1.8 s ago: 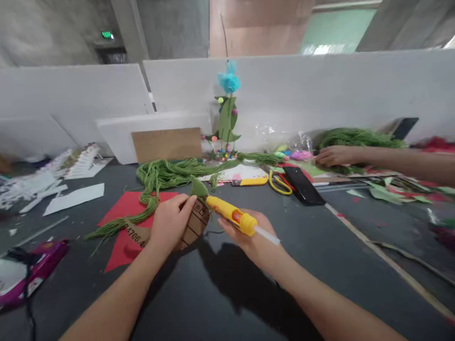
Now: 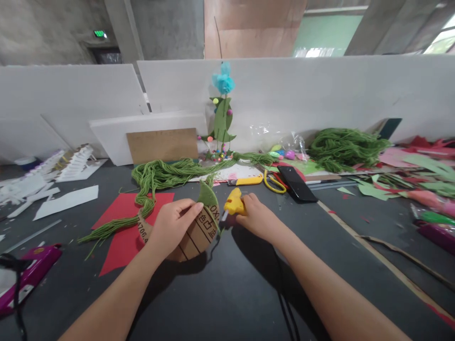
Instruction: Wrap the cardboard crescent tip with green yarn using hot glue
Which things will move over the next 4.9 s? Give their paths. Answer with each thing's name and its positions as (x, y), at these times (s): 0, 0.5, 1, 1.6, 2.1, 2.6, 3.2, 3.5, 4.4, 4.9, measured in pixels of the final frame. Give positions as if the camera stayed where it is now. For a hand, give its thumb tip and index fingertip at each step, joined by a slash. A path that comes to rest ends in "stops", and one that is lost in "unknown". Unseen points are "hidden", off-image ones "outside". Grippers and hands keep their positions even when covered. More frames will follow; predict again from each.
cardboard crescent with green yarn tip: (193, 237) (195, 233) (197, 236) (198, 242) (197, 245) (197, 246) (199, 264) (220, 270) (224, 255) (222, 259)
green yarn strand: (218, 232) (215, 224) (221, 209) (223, 210) (224, 212) (224, 213) (218, 220) (224, 213) (215, 213) (217, 215)
left hand: (201, 203)/(194, 219) (200, 206)/(194, 218) (202, 207)/(196, 219) (206, 208)/(199, 223) (208, 210)/(196, 225) (207, 209)/(197, 226) (211, 220)/(212, 247) unknown
right hand: (239, 215)/(238, 208) (214, 218)/(213, 202) (224, 210)/(224, 214) (229, 207)/(229, 211) (228, 210)/(229, 214) (227, 209)/(229, 213) (218, 222)/(218, 213) (227, 213)/(234, 214) (221, 216)/(225, 222) (220, 216)/(228, 221)

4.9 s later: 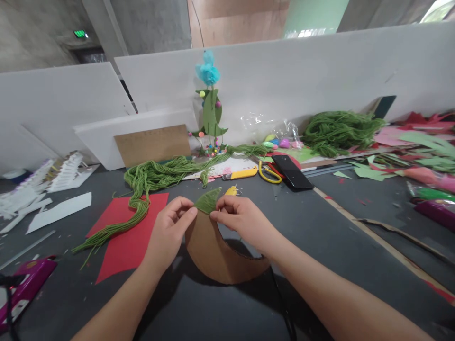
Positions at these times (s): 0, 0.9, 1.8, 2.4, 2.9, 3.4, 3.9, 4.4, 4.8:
yellow hot glue gun: (231, 193) (231, 193) (254, 168) (216, 207) stops
cardboard crescent with green yarn tip: (213, 258) (205, 223) (201, 225) (194, 216) stops
green yarn strand: (206, 213) (191, 222) (183, 218) (188, 216) (190, 217) stops
left hand: (198, 208)/(195, 211) (184, 196)/(180, 203) (175, 194)/(170, 201) stops
right hand: (210, 213)/(219, 218) (223, 199)/(223, 207) (238, 184)/(237, 181) (204, 217)/(202, 213) (203, 217)/(202, 217) (202, 218)/(196, 210) stops

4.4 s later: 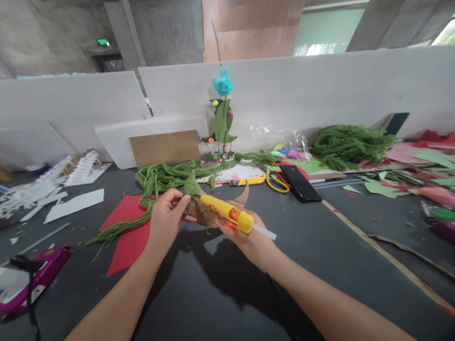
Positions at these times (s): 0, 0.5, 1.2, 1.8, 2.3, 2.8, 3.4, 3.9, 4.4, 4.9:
yellow hot glue gun: (227, 213) (228, 213) (238, 200) (226, 211) hidden hidden (229, 197) stops
cardboard crescent with green yarn tip: (205, 217) (206, 217) (210, 227) (226, 266) (199, 219) (210, 229) (233, 238) (232, 234) (230, 241) (226, 250)
green yarn strand: (204, 219) (204, 219) (196, 223) (202, 237) (196, 204) (203, 200) (224, 210) (224, 209) (222, 212) (222, 215)
left hand: (192, 196)/(186, 203) (191, 196)/(186, 203) (192, 197)/(187, 203) (201, 208)/(193, 213) (189, 196)/(184, 204) (194, 198)/(188, 207) (211, 205)/(205, 217) (212, 204)/(210, 210) (213, 206)/(206, 217) (212, 205)/(205, 213)
right hand: (216, 222)/(210, 211) (217, 223)/(211, 214) (227, 205)/(231, 212) (232, 218)/(234, 209) (197, 213)/(202, 214) (210, 205)/(209, 204) (229, 208)/(229, 213) (229, 206)/(230, 213) (226, 209)/(228, 217) (228, 216)/(227, 221)

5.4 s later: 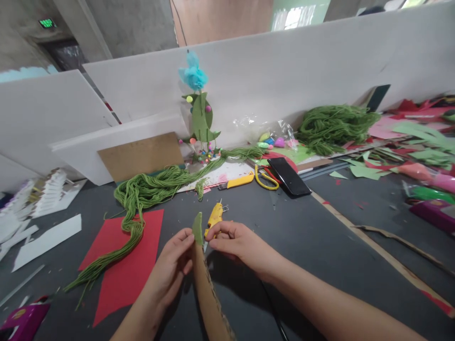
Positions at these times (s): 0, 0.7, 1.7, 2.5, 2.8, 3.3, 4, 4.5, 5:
yellow hot glue gun: (215, 216) (215, 216) (215, 216) (215, 216) (215, 216) (215, 216) (230, 209) (213, 249) (212, 243)
cardboard crescent with green yarn tip: (207, 294) (176, 306) (192, 241) (193, 270) (195, 273) (184, 260) (179, 259) (176, 260) (174, 260)
green yarn strand: (204, 243) (206, 243) (230, 206) (205, 237) (206, 240) (203, 231) (190, 216) stops
left hand: (199, 234)/(200, 239) (212, 250)/(213, 250) (201, 241)/(203, 246) (196, 239)/(197, 250) (197, 241)/(191, 259) (184, 233)/(183, 247) (178, 227)/(179, 240) (176, 226)/(177, 238) (174, 226)/(176, 237)
right hand: (208, 242)/(208, 243) (207, 241)/(212, 232) (228, 207)/(234, 213) (206, 236)/(215, 240) (206, 239)/(214, 242) (212, 233)/(217, 240) (219, 218)/(218, 218) (206, 271)/(205, 263) (200, 254)/(208, 258)

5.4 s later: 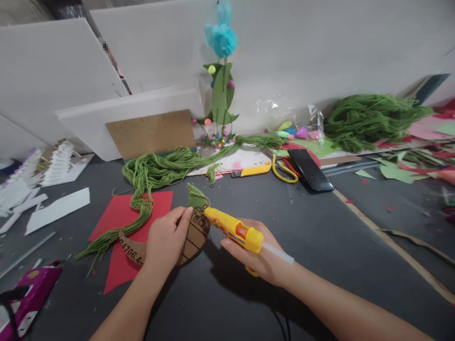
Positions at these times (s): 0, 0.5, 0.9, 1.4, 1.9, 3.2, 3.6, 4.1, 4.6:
yellow hot glue gun: (235, 230) (233, 231) (232, 232) (232, 231) (233, 231) (242, 199) (236, 204) (242, 203) (242, 203)
cardboard crescent with green yarn tip: (190, 243) (190, 244) (190, 243) (190, 243) (190, 243) (190, 247) (201, 253) (205, 253) (207, 256)
green yarn strand: (205, 202) (206, 202) (206, 202) (206, 201) (206, 201) (208, 204) (222, 216) (234, 215) (228, 222)
left hand: (191, 209)/(191, 221) (190, 210)/(191, 222) (191, 209)/(191, 222) (190, 209)/(191, 223) (190, 209)/(190, 222) (190, 211)/(184, 229) (201, 219)/(195, 237) (205, 220)/(205, 231) (208, 222)/(207, 234)
right hand: (223, 238)/(233, 248) (222, 236)/(235, 249) (220, 238)/(236, 251) (221, 237)/(233, 251) (222, 236)/(236, 252) (242, 211)/(245, 209) (237, 209)/(238, 208) (246, 206)/(248, 211) (232, 219)/(233, 225)

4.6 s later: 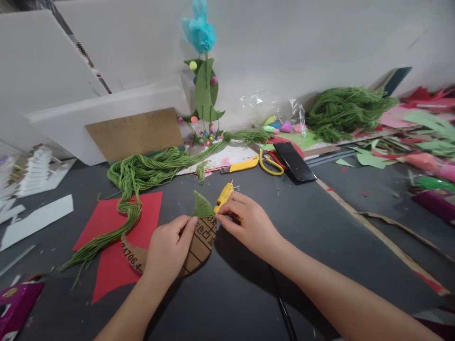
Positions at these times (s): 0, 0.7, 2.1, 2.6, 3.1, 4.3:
cardboard crescent with green yarn tip: (196, 253) (194, 256) (203, 286) (183, 292) (221, 269) (206, 223)
green yarn strand: (215, 217) (214, 218) (211, 247) (185, 225) (213, 219) (202, 210)
left hand: (195, 219)/(196, 231) (198, 219)/(194, 237) (203, 233)/(215, 258) unknown
right hand: (219, 214)/(220, 220) (220, 215)/(222, 222) (211, 246)/(216, 244) (187, 226)/(195, 203) (217, 218)/(228, 216) (217, 217)/(210, 217)

